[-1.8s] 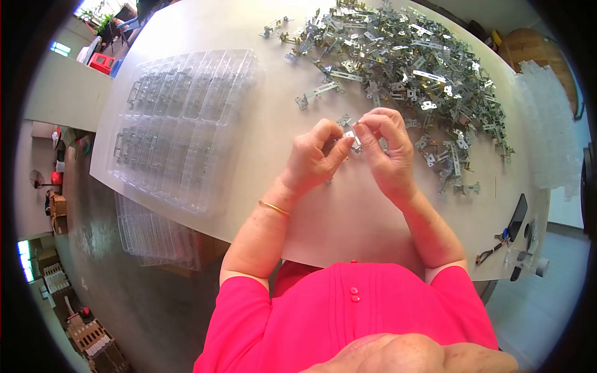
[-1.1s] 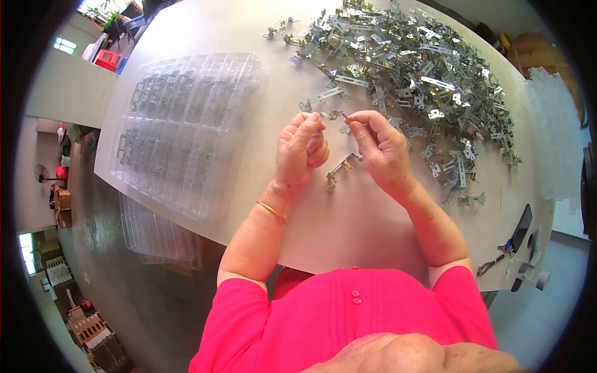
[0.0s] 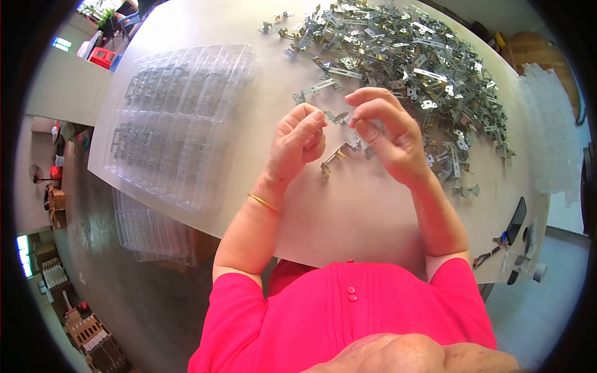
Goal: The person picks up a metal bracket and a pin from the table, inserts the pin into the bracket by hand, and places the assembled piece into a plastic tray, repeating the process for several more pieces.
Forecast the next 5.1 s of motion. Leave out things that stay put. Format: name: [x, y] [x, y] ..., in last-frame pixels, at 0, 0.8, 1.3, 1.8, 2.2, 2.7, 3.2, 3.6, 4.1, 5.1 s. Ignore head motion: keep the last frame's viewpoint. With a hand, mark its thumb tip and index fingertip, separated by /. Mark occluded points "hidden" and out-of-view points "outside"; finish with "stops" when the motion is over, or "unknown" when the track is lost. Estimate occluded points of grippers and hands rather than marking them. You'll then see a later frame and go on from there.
small metal pin: [353, 118] [357, 101] [334, 113] [338, 116] [335, 116] [350, 106] [339, 109] [337, 111] [340, 113] [350, 99]
slotted metal bracket: [323, 121] [330, 110] [320, 125] [318, 119] [327, 122] [331, 126] [322, 118] [329, 122] [344, 136] [333, 111]
left hand: [316, 112]/[320, 124] [313, 111]/[330, 93] [316, 111]/[329, 125] [319, 114]/[325, 127] [331, 122]/[326, 131] [334, 126]/[331, 134] [318, 111]/[326, 130] [332, 122]/[329, 133] [345, 139]/[338, 140] [331, 124]/[334, 112]
right hand: [356, 125]/[356, 121] [364, 104]/[353, 104] [344, 123]/[342, 120] [346, 126]/[346, 111] [343, 128]/[342, 114] [353, 115]/[353, 109] [347, 118]/[345, 115] [350, 117]/[345, 111] [349, 117]/[344, 113] [360, 111]/[359, 105]

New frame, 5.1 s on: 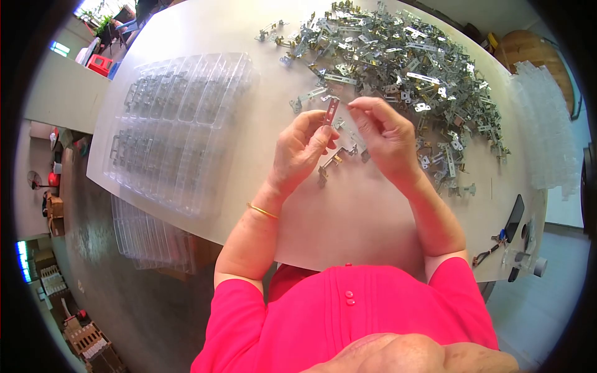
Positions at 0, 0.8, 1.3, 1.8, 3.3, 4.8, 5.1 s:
small metal pin: [345, 104] [338, 122] [352, 109] [362, 100] [288, 223] [382, 120] [377, 121]
slotted metal bracket: [329, 116] [334, 118] [346, 130] [318, 121] hidden hidden hidden
slotted metal bracket with brass studs: [333, 159] [333, 159] [333, 159] [333, 159] [333, 159] [343, 112] [356, 119]
left hand: [328, 128]/[331, 116] [330, 131]/[327, 114] [339, 144]/[344, 134] [323, 127]/[314, 119] [158, 157]/[150, 157] [355, 110]/[350, 111] [366, 124]/[361, 120]
right hand: [355, 115]/[354, 109] [344, 128]/[349, 128] [359, 109]/[353, 108] [364, 111]/[361, 103] [301, 224]/[301, 220] [380, 129]/[378, 129] [381, 131]/[380, 130]

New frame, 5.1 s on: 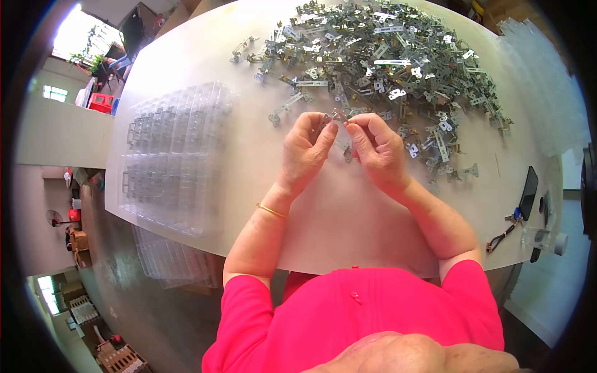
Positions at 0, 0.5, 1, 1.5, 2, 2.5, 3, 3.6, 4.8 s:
small metal pin: [343, 120] [343, 121] [348, 128] [363, 131] [359, 131] [364, 137] [366, 145] [360, 154] [357, 144]
slotted metal bracket with brass studs: [328, 121] [321, 130] [340, 132] [339, 131] [342, 129] [347, 143] [359, 154] [353, 148] [333, 148]
left hand: [335, 126]/[331, 121] [331, 129]/[323, 119] [342, 145]/[337, 134] [344, 137]/[337, 130] [345, 138]/[338, 131] [349, 147]/[347, 133] [358, 161]/[360, 148] [355, 155]/[351, 144] [340, 137]/[344, 147]
right hand: [349, 130]/[349, 128] [346, 129]/[347, 119] [353, 134]/[352, 129] [369, 139]/[365, 133] [364, 141]/[362, 139] [369, 141]/[364, 136] [374, 139]/[369, 144] [366, 160]/[368, 156] [363, 153]/[361, 151]

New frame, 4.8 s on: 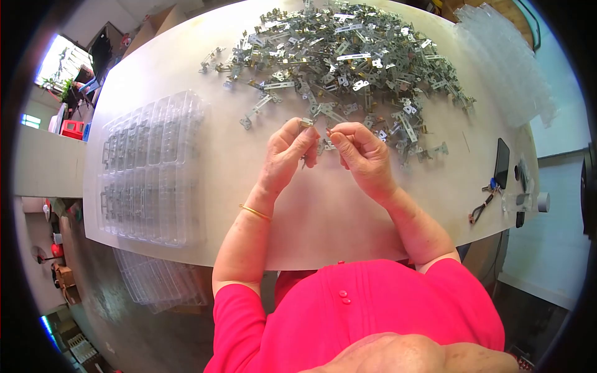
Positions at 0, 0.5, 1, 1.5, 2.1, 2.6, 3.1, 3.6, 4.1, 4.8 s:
small metal pin: [328, 132] [330, 129] [331, 133] [334, 122] [337, 132] [334, 125] [329, 125] [334, 127] [347, 119] [328, 127]
slotted metal bracket with brass studs: [306, 140] [306, 134] [311, 129] [316, 131] [328, 141] [317, 131] [325, 142] [323, 147] [334, 135] [317, 134]
left hand: [311, 128]/[316, 137] [318, 133]/[316, 142] [315, 136]/[310, 142] [319, 139]/[310, 141] [329, 147]/[321, 147] [320, 139]/[311, 144] [328, 149]/[319, 150] [329, 147]/[321, 149] [319, 147]/[320, 146] [323, 138]/[316, 129]
right hand: [335, 140]/[332, 138] [337, 138]/[335, 134] [334, 139]/[335, 137] [336, 137]/[335, 128] [340, 135]/[340, 128] [339, 134]/[334, 128] [344, 131]/[336, 125] [343, 132]/[339, 125] [352, 126]/[349, 116] [340, 137]/[336, 126]

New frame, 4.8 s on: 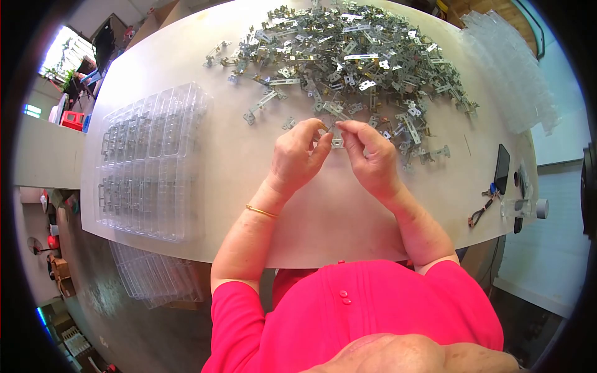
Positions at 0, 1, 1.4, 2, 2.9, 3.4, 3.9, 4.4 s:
small metal pin: [334, 125] [356, 110] [329, 141] [291, 185] [292, 185] [295, 200] [314, 154] [303, 105]
slotted metal bracket with brass studs: [323, 131] [340, 133] [303, 124] [132, 129] [133, 124] hidden hidden hidden
slotted metal bracket: hidden hidden hidden [305, 133] [305, 133] [312, 135] [293, 124] [290, 115]
left hand: [328, 136]/[322, 127] [336, 148]/[331, 134] [311, 125]/[302, 118] [135, 123]/[135, 128] [149, 125]/[143, 128] [304, 132]/[311, 122] [302, 110]/[304, 117] [292, 106]/[298, 114]
right hand: [346, 135]/[342, 125] [363, 123]/[357, 113] [346, 138]/[342, 129] [303, 183]/[299, 179] [307, 183]/[303, 181] [312, 197]/[306, 195] [322, 167]/[319, 157] [314, 115]/[313, 110]

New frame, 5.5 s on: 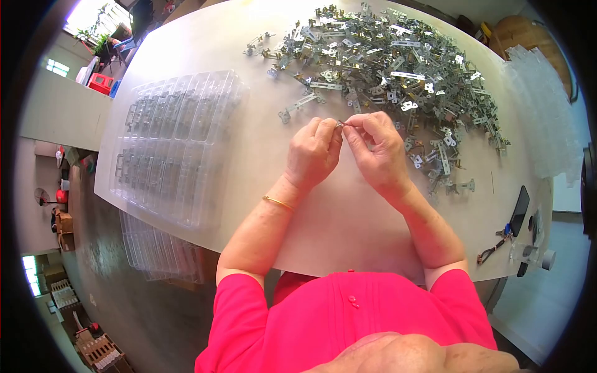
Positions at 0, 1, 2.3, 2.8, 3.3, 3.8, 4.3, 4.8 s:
small metal pin: [343, 123] [346, 118] [345, 129] [367, 108] [337, 131] [334, 131] [337, 131] [343, 123]
slotted metal bracket: [336, 126] [326, 121] [333, 149] [336, 117] [324, 133] stops
left hand: [338, 128]/[336, 126] [326, 119]/[328, 123] [333, 128]/[348, 136] [326, 117]/[337, 98] [328, 121]/[337, 126] [328, 125]/[330, 116] [341, 139]/[341, 129] [328, 120]/[339, 124]
right hand: [350, 130]/[350, 124] [354, 129]/[353, 123] [356, 136]/[355, 133] [372, 112]/[365, 113] [346, 138]/[343, 135] [343, 142]/[345, 132] [345, 138]/[347, 132] [351, 132]/[354, 130]

